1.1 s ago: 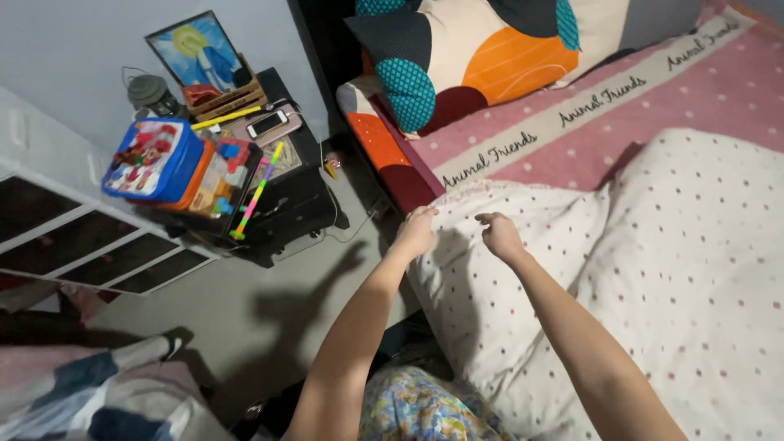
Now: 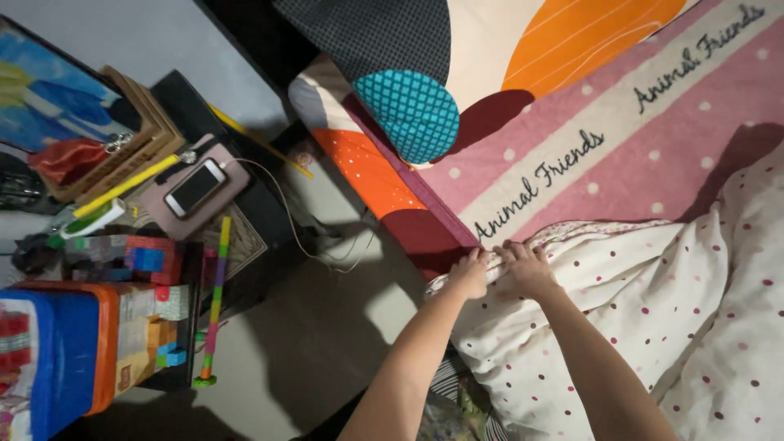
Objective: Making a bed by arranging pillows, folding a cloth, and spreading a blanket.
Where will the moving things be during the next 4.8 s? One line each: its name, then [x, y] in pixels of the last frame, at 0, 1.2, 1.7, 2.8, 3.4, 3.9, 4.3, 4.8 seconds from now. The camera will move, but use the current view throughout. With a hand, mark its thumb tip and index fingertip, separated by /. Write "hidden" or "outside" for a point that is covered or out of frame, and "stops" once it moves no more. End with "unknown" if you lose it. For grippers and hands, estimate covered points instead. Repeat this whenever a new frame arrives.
white polka-dot blanket: [649, 331] [674, 335] [671, 303] [650, 359] [668, 361] [698, 333] stops
left hand: [483, 285]/[488, 254] [540, 328]/[530, 304] [516, 333]/[506, 319] [556, 231]/[540, 230] [444, 165]/[451, 153] [693, 422]/[751, 429] outside outside
right hand: [498, 289]/[496, 245] [749, 227]/[746, 198] [523, 331]/[504, 304] unknown

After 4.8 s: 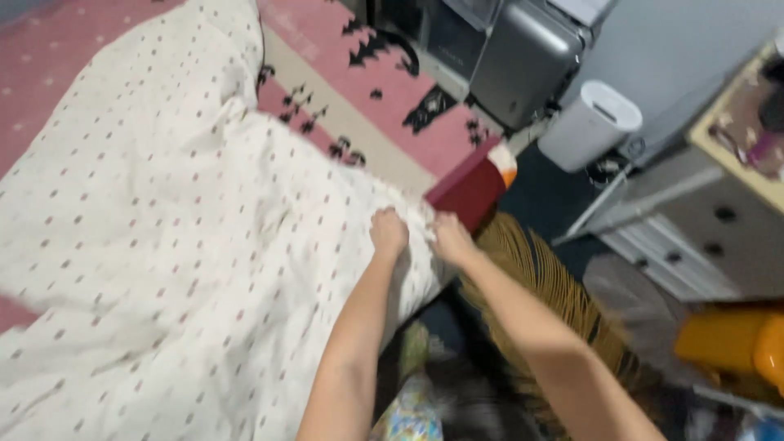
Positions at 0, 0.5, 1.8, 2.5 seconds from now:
white polka-dot blanket: [184, 245] [198, 235] [254, 226] [255, 244]
left hand: [399, 218]/[394, 208] [412, 208]/[415, 194] [385, 26]/[381, 26] [400, 63]/[390, 58]
right hand: [434, 235]/[429, 219] [425, 237]/[426, 201] [438, 76]/[430, 64] [442, 58]/[428, 57]

